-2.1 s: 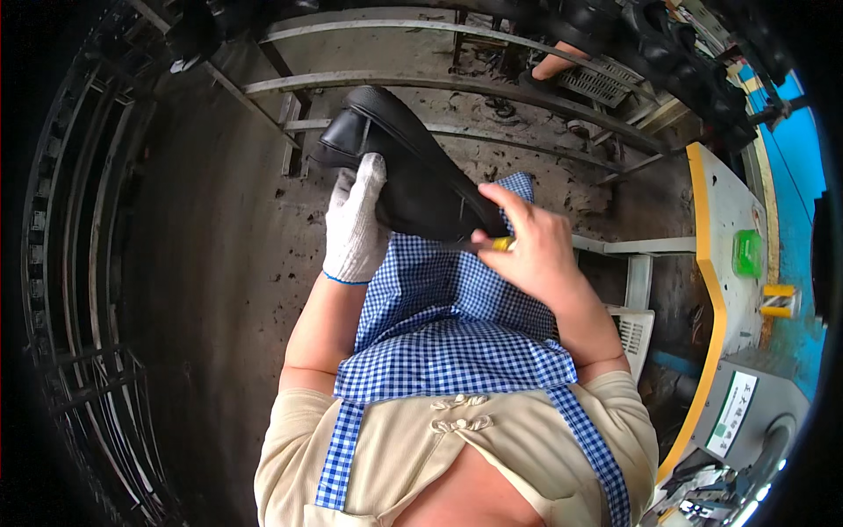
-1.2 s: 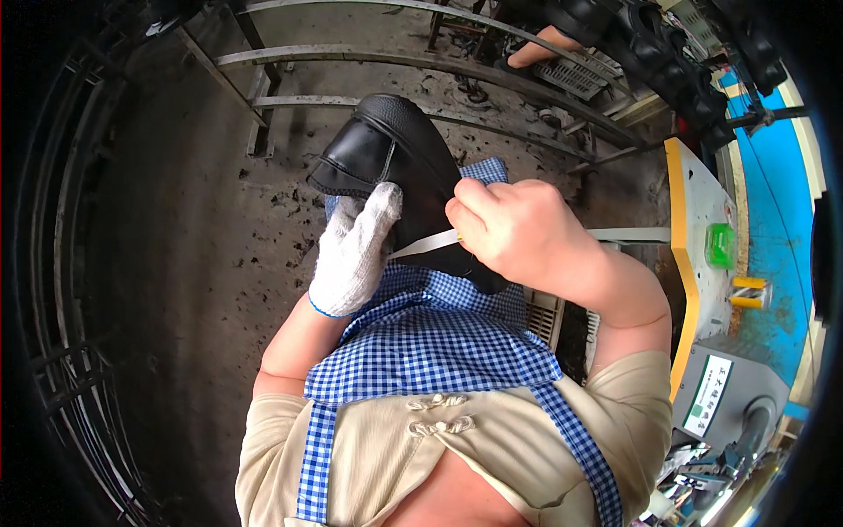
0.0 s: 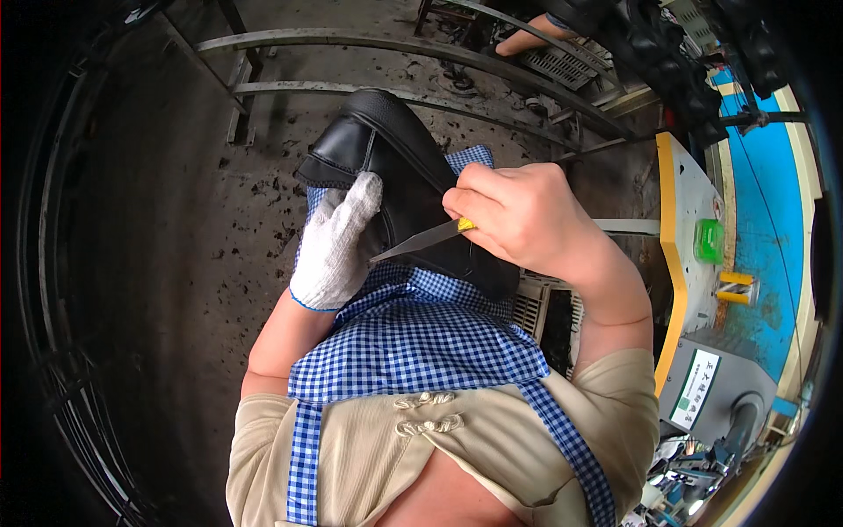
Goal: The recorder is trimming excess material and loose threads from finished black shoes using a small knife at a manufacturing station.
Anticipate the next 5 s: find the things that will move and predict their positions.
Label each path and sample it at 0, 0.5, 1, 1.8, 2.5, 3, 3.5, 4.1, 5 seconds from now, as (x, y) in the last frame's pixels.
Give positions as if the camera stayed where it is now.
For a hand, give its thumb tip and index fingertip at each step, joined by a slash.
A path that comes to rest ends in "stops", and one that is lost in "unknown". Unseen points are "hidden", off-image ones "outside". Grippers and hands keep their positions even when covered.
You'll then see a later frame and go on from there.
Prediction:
small yellow-handled knife: (441, 233) (441, 225) (465, 207) (504, 180) (421, 238) (458, 208) (576, 195) (534, 174) (720, 133)
black leather shoe: (406, 184) (401, 187) (414, 185) (416, 191) (386, 188) (402, 191) (428, 185) (467, 150) (704, 137)
left hand: (367, 176)/(390, 159) (373, 179)/(389, 171) (352, 167)/(384, 148) (415, 210)/(416, 192) (400, 248)/(425, 216) (435, 245)/(440, 225) (391, 189)/(399, 175) (406, 191)/(413, 166) (656, 191)/(680, 210)
right hand: (467, 218)/(470, 213) (460, 218)/(471, 203) (463, 227)/(442, 152) (466, 198)/(456, 167) (454, 209)/(459, 207) (471, 206)/(472, 191) (537, 216)/(544, 181) (512, 161)/(519, 138) (586, 198)/(631, 191)

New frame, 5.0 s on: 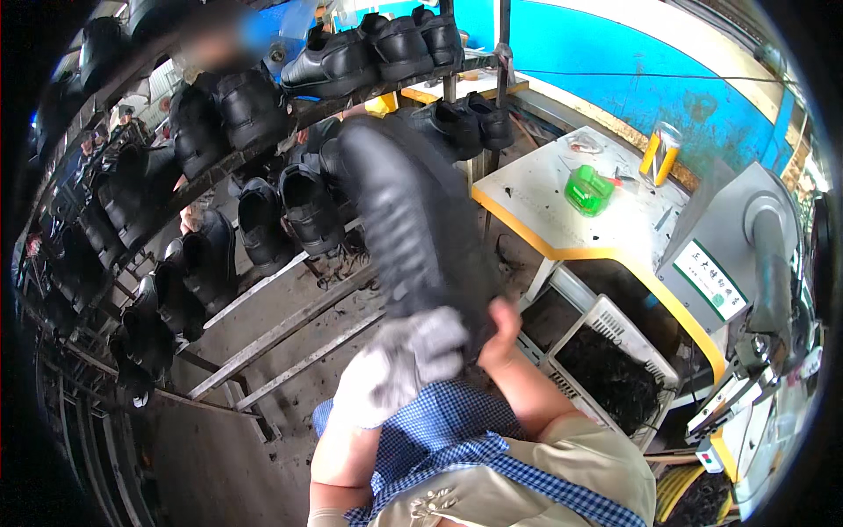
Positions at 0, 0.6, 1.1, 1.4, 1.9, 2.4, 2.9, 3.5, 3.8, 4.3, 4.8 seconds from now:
small yellow-handled knife: (483, 135) (512, 50) (453, 41) (441, 83) (408, 209) (368, 391) (350, 391) (396, 340) (388, 356) (372, 388) (354, 425)
black leather shoe: (415, 231) (485, 34) (496, 30) stops
black leather shoe: (439, 37) (439, 37) (437, 33) (490, 40) (329, 416) (316, 432) (308, 425) (280, 427) (303, 409) (320, 435) (316, 461)
left hand: (379, 355)/(430, 319) (343, 418)/(350, 402) (345, 413)/(352, 400) (354, 426)/(360, 413) (327, 408)/(336, 389) (356, 431)/(333, 402) (351, 417)/(335, 401) (304, 422)/(292, 403) (388, 445)/(380, 436) (286, 442)/(255, 418) (342, 443)/(313, 406)
right hand: (454, 320)/(474, 277) (487, 54)/(513, 54) (428, 54)/(467, 43) (522, 57)/(583, 55) (370, 416)/(331, 361) (354, 400)/(349, 396) (338, 397)/(339, 387) (374, 355)/(365, 337) (387, 394)/(374, 401) (390, 403)/(390, 412) (346, 410)/(323, 412)

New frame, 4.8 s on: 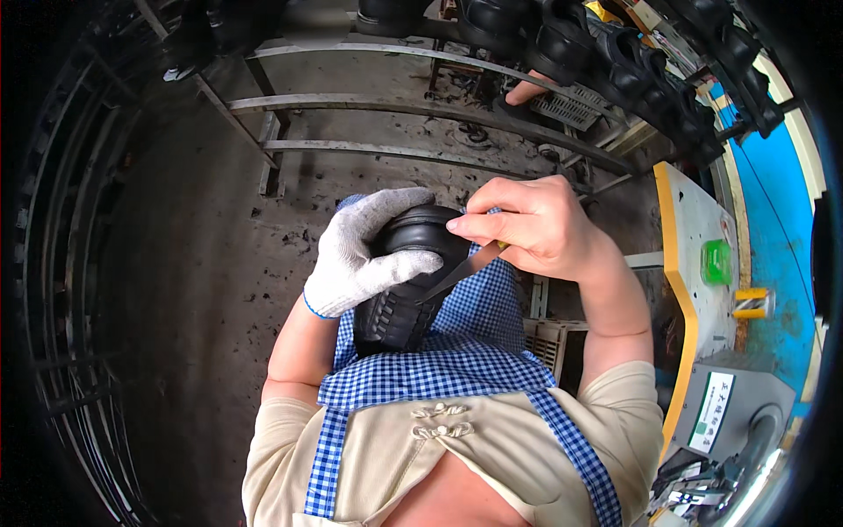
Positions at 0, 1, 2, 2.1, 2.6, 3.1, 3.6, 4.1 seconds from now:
small yellow-handled knife: (477, 260) (507, 276) (767, 181) (768, 185) (764, 136) (752, 81) (670, 116) (500, 198)
black leather shoe: (411, 274) (431, 272) (775, 104) (775, 105) (761, 92) stops
black leather shoe: (714, 35) (714, 35) (714, 35) (714, 35) (714, 35) (729, 47) (593, 179) (430, 212)
left hand: (436, 268)/(422, 200) (451, 269)/(435, 206) (403, 220)/(404, 212) (402, 219)/(402, 211) (402, 218)/(402, 214) (405, 234)/(406, 229) (455, 254)/(438, 161) (442, 245)/(447, 226)
right hand: (473, 235)/(461, 220) (508, 283)/(514, 261) (766, 152)/(760, 156) (764, 152)/(758, 155) (755, 118)/(744, 123) (710, 49)/(736, 76) (586, 227)/(644, 171) (488, 241)/(492, 177)

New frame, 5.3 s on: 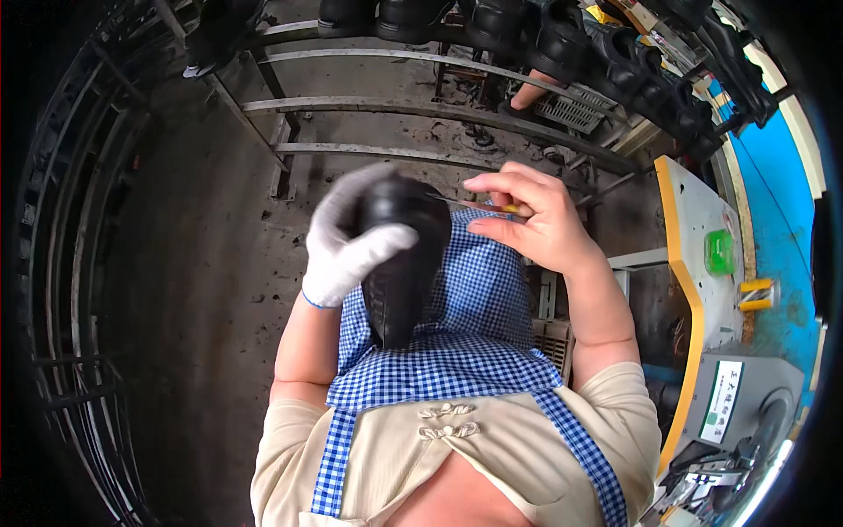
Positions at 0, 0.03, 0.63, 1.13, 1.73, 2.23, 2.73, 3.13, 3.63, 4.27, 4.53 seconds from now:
small yellow-handled knife: (490, 207) (500, 215) (546, 231) (715, 308) hidden hidden (507, 218) (458, 241) (446, 242) hidden hidden
black leather shoe: (400, 257) (397, 249) (431, 196) (755, 154) hidden hidden hidden hidden hidden hidden hidden
black leather shoe: outside outside outside outside outside (729, 62) (449, 207) (407, 200) (402, 204) (397, 183) (428, 187)
left hand: (405, 238)/(385, 173) (381, 223)/(366, 164) (317, 158)/(328, 144) (382, 179)/(394, 164) (410, 217)/(415, 206) (420, 229)/(426, 220) (423, 194)/(432, 178) (443, 223)/(443, 188) (437, 224)/(437, 199) (454, 271)/(451, 260) (401, 257)/(367, 195)
right hand: (472, 230)/(467, 194) (474, 234)/(470, 193) (496, 262)/(504, 211) (695, 265)/(701, 238) (692, 37)/(719, 59) (728, 92)/(765, 125) (466, 240)/(479, 150) (473, 215)/(460, 195) (464, 222)/(469, 203) (490, 217)/(456, 214) (504, 233)/(449, 222)

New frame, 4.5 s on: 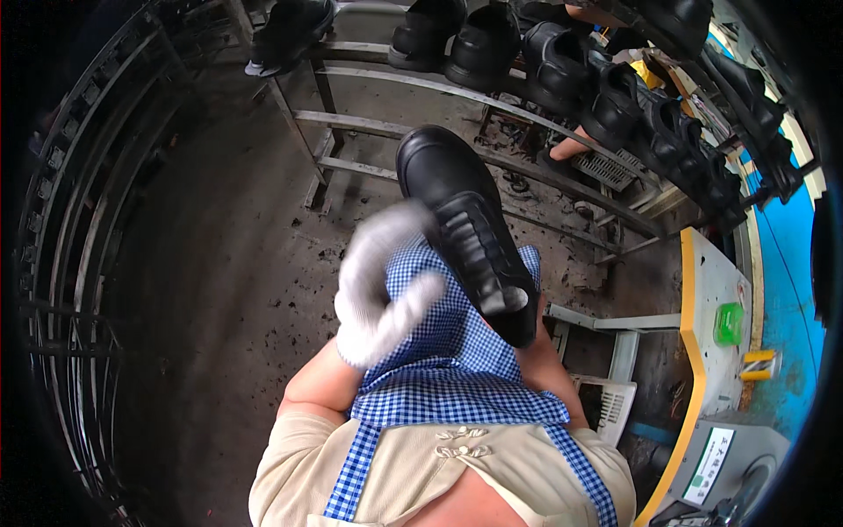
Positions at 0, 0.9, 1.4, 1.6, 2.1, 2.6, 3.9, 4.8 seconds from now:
small yellow-handled knife: hidden (504, 313) (518, 322) (530, 309) hidden hidden hidden (492, 320)
black leather shoe: (468, 231) (460, 318) (470, 326) (466, 312) (492, 236) (763, 103) hidden hidden
black leather shoe: (661, 11) (661, 11) (661, 11) (661, 11) (661, 11) (661, 11) (455, 242) (446, 320)
left hand: (445, 301)/(423, 238) (491, 313)/(492, 253) (492, 327)/(499, 269) (481, 303)/(481, 242) (418, 138)/(437, 125) (528, 241)/(535, 214) (422, 188)/(409, 160) (489, 316)/(488, 265)
right hand: (533, 286)/(482, 267) (536, 294)/(534, 285) (537, 305)/(541, 295) (520, 314)/(531, 302) (508, 332)/(533, 282) (736, 131)/(753, 135) (544, 329)/(562, 284) (523, 297)/(527, 290)

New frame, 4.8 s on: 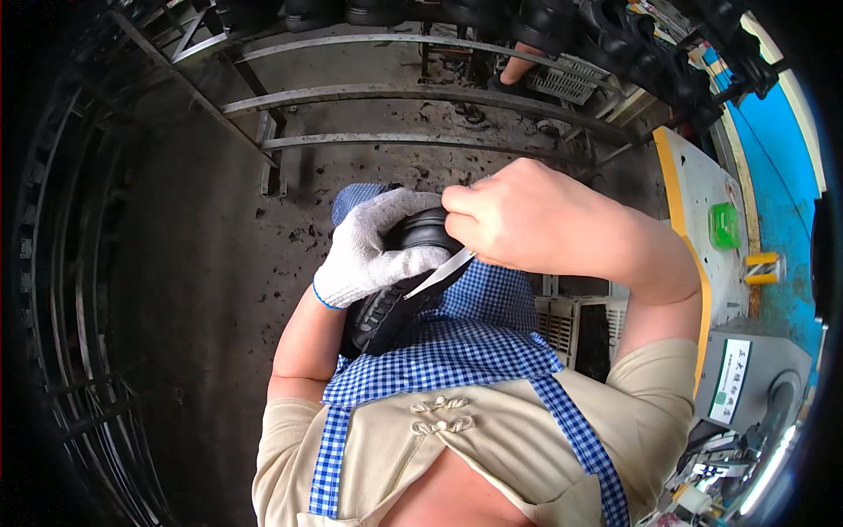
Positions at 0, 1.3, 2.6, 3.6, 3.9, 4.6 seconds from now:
small yellow-handled knife: (450, 266) (478, 229) (485, 257) outside (680, 12) (695, 242)
black leather shoe: (402, 277) (402, 268) (343, 217) hidden hidden hidden
left hand: (446, 263)/(437, 206) (419, 262)/(399, 202) (238, 177)/(281, 153) (379, 204)/(395, 184) (351, 205)/(363, 188) (381, 253)/(359, 188)
right hand: (480, 233)/(483, 224) (519, 246)/(486, 229) (457, 277)/(472, 198) outside unknown

